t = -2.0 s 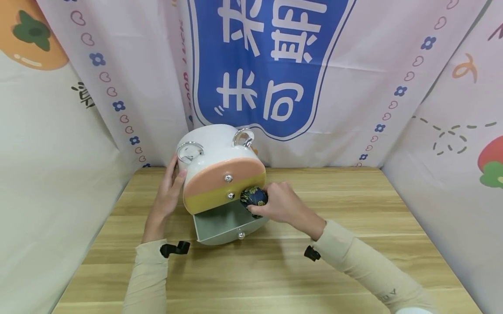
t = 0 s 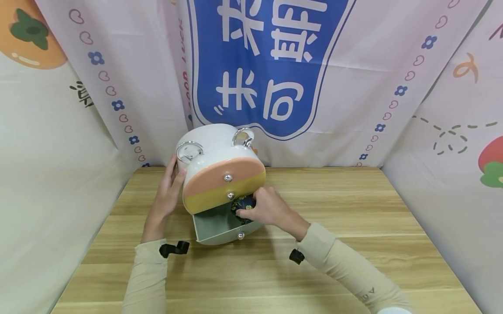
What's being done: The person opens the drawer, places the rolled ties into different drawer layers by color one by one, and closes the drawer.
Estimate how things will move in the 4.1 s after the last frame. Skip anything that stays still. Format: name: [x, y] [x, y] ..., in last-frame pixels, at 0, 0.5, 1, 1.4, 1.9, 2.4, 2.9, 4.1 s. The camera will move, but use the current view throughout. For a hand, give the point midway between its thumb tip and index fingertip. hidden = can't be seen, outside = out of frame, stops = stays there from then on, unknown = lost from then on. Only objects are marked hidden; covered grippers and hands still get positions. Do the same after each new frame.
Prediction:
rolled navy floral tie: [244, 207] [240, 208] [237, 209] [234, 209] stops
right hand: [236, 208] [233, 211] [228, 208] [226, 211] [223, 205] [223, 205] [224, 207] [243, 227]

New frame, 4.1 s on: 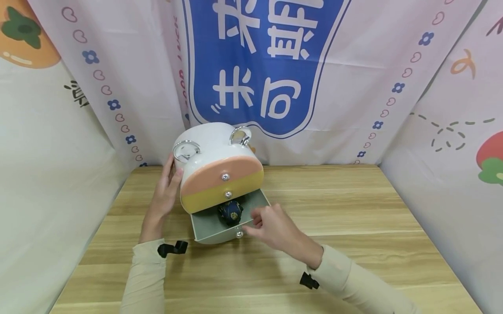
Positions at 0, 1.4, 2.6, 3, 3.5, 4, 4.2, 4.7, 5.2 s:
green drawer with silver knob: [231, 227] [231, 227] [231, 223] [229, 221] [228, 217] [224, 213] stops
right hand: [241, 226] [232, 241] [231, 235] [229, 233] [227, 226] [223, 219] [223, 217] stops

